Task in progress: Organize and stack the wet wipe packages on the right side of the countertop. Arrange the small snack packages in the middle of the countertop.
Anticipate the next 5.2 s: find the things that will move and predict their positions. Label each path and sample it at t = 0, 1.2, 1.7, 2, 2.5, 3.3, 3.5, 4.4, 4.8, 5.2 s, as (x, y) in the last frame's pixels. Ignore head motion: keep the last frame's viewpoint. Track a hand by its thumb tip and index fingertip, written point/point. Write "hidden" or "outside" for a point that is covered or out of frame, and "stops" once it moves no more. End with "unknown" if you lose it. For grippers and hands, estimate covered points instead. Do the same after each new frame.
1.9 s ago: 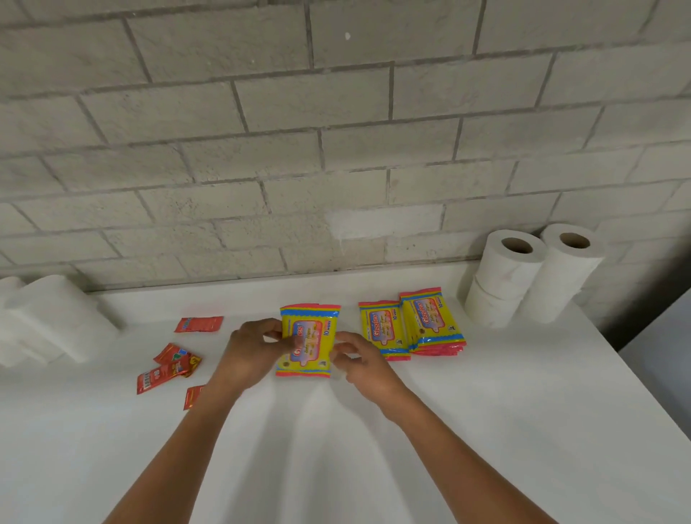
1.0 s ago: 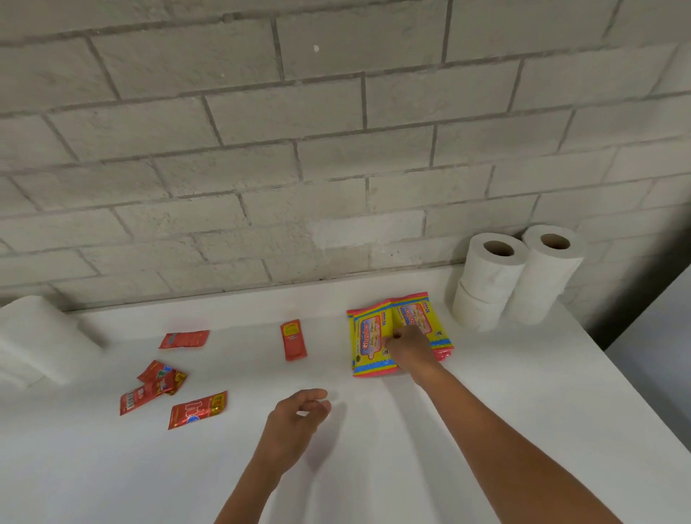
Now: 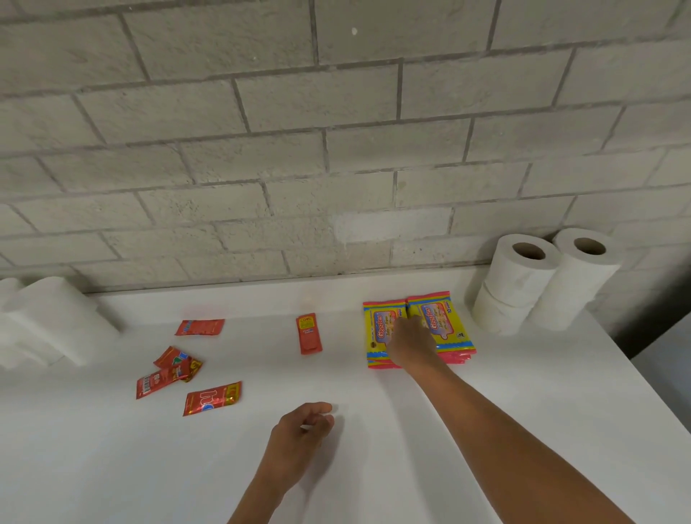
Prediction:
small red sachet: (200, 326) (200, 326) (200, 326) (204, 327) (211, 328) (202, 333) (211, 331) (216, 339) stops
left hand: (329, 420)/(332, 413) (198, 401)/(205, 394) (181, 340)/(184, 324) (192, 338)/(201, 317) (204, 333)/(206, 321) (201, 322)/(207, 317) (212, 329)/(213, 313) (204, 335)/(209, 321) (171, 362)/(179, 344) (158, 384)/(158, 359)
right hand: (394, 340)/(399, 327) (294, 373)/(300, 360) (260, 378)/(267, 364) (270, 382)/(276, 368) (272, 385)/(280, 371) (262, 383)/(270, 368) (261, 378)/(267, 364) (260, 380)/(267, 365) (253, 383)/(261, 367) (239, 392)/(246, 376)

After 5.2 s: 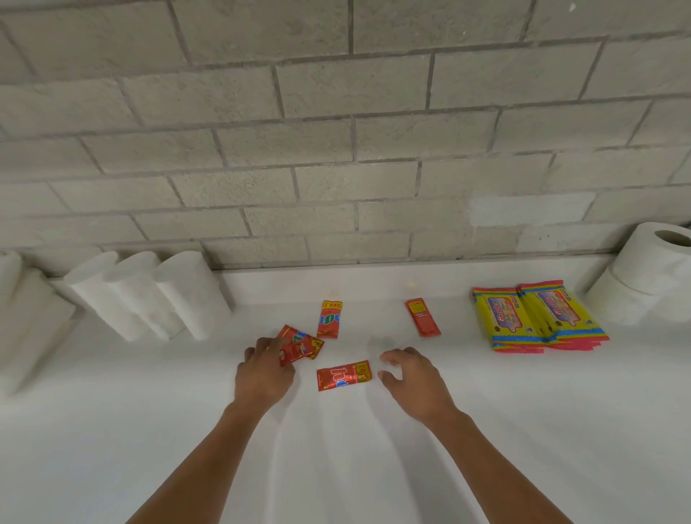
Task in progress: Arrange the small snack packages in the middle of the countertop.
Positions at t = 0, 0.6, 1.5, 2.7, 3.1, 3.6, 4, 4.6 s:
small red sachet: (294, 351) (286, 354) (351, 379) (368, 323) (358, 321) (358, 317) (366, 316) (365, 317)
left hand: (288, 359)/(283, 336) (284, 360)/(281, 347) (352, 399)/(352, 367) (292, 389)/(298, 379) (295, 382)/(302, 373) (296, 384)/(301, 374) (298, 386)/(303, 373) (290, 351)/(291, 334)
right hand: (380, 369)/(381, 354) (367, 370)/(369, 354) (357, 348)/(345, 369) (373, 317)/(373, 317) (364, 314)/(368, 316) (360, 309)/(367, 312) (368, 308)/(375, 311) (382, 319)/(382, 316)

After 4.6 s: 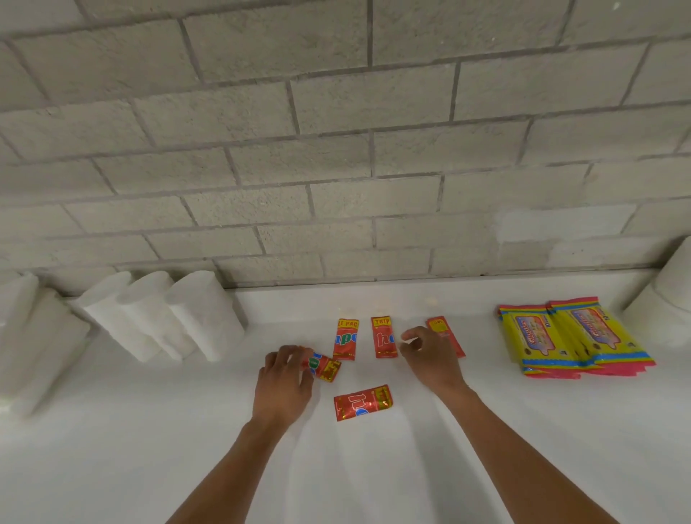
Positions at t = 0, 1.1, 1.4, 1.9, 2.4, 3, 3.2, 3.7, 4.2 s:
small red sachet: (320, 365) (325, 375) (358, 376) (420, 381) (409, 340) stops
left hand: (306, 374)/(307, 355) (327, 374)/(325, 371) (361, 375)/(359, 366) (410, 401)/(398, 363) (355, 407)/(353, 391) (347, 415)/(343, 399) (346, 415)/(342, 400) (355, 406)/(350, 384) (366, 402)/(360, 373)
right hand: (404, 341)/(403, 337) (415, 381)/(413, 374) (411, 386)/(407, 380) (423, 368)/(413, 367) (417, 332)/(413, 331) (412, 322)/(412, 327) (411, 322)/(412, 327) (430, 329)/(428, 339) (435, 365)/(428, 357)

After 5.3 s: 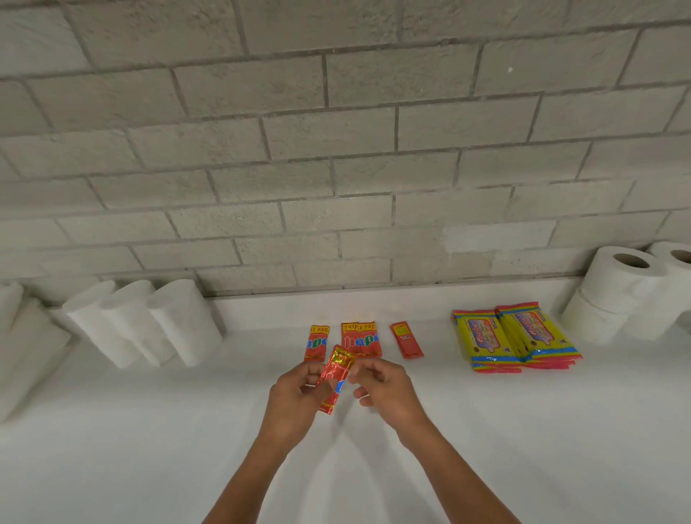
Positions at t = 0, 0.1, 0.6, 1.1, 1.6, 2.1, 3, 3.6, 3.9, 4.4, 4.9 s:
small red sachet: (335, 378) (329, 375) (298, 350) (296, 340) (304, 342) stops
small red sachet: (406, 339) (406, 339) (406, 339) (406, 339) (406, 339) (404, 333) (398, 355) (360, 375) (347, 372) (339, 353) (334, 339)
left hand: (333, 375)/(333, 369) (328, 372)/(326, 365) (295, 347)/(290, 340) (292, 335)/(291, 331) (297, 336)/(294, 336) (293, 344)/(288, 337) (293, 371)/(292, 361) (307, 384)/(311, 377) (336, 379)/(343, 370) (336, 356)/(333, 349) (330, 343)/(329, 339)
right hand: (354, 366)/(349, 369) (353, 365)/(348, 365) (351, 361)/(347, 360) (372, 355)/(368, 353) (397, 347)/(391, 347) (401, 346)/(415, 339) (416, 392)/(421, 377) (368, 386)/(369, 392) (360, 381)/(353, 385) (393, 402)/(387, 403) (405, 422)/(401, 421)

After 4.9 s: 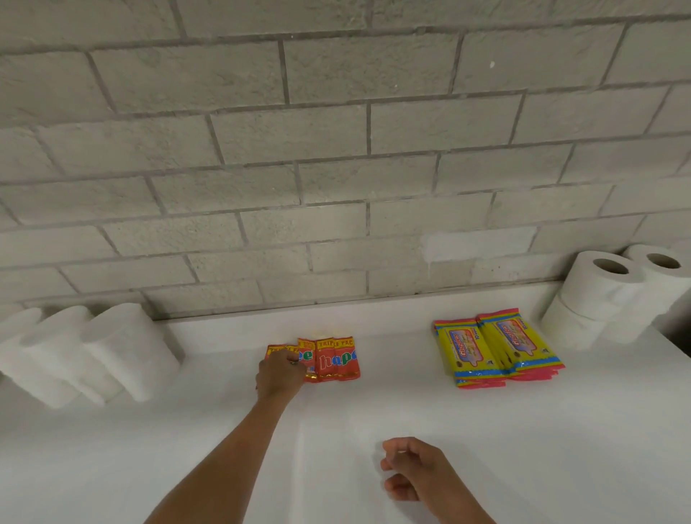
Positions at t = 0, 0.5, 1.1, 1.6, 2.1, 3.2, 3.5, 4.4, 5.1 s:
small red sachet: (292, 349) (292, 349) (288, 358) (287, 360) stops
small red sachet: (273, 350) (273, 350) (269, 357) (268, 358) (268, 363) stops
left hand: (303, 366)/(302, 360) (296, 379)/(289, 364) (294, 383)/(285, 366) (295, 391)/(286, 367) (296, 405)/(288, 369) (290, 398)/(271, 369) (290, 399)/(272, 368) (295, 401)/(282, 374) (296, 399)/(284, 373)
right hand: (388, 456)/(383, 454) (396, 458)/(389, 456) (398, 461)/(391, 458) (395, 453)/(388, 450) (321, 399)/(318, 367) (316, 398)/(314, 364) (316, 397)/(314, 367) (317, 397)/(312, 369) (327, 388)/(329, 361)

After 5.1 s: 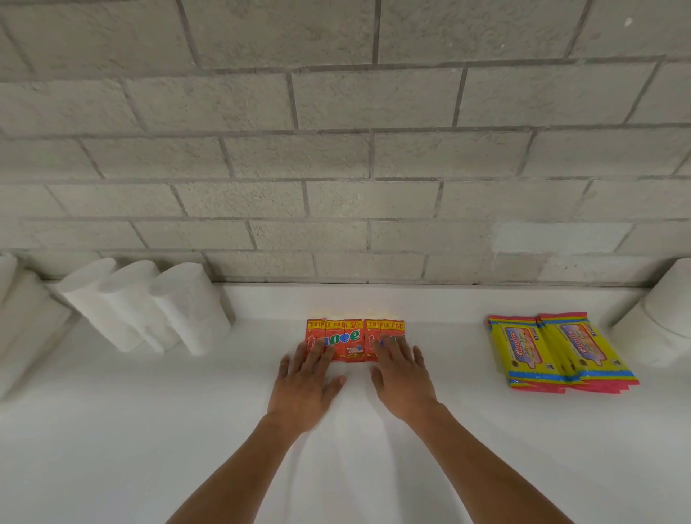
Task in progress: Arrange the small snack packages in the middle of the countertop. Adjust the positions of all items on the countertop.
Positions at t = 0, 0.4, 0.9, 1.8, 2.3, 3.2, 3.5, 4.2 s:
stack of white toilet paper rolls: (658, 318) (658, 318) (658, 318) (658, 318) (658, 318) (658, 318) (659, 310) (669, 309)
left hand: (341, 376)/(329, 348) (354, 397)/(341, 363) (417, 443)/(399, 394) outside outside outside/(667, 277) outside/(669, 292) outside
right hand: (373, 369)/(375, 342) (387, 380)/(394, 351) (472, 451)/(482, 413) outside outside outside outside outside

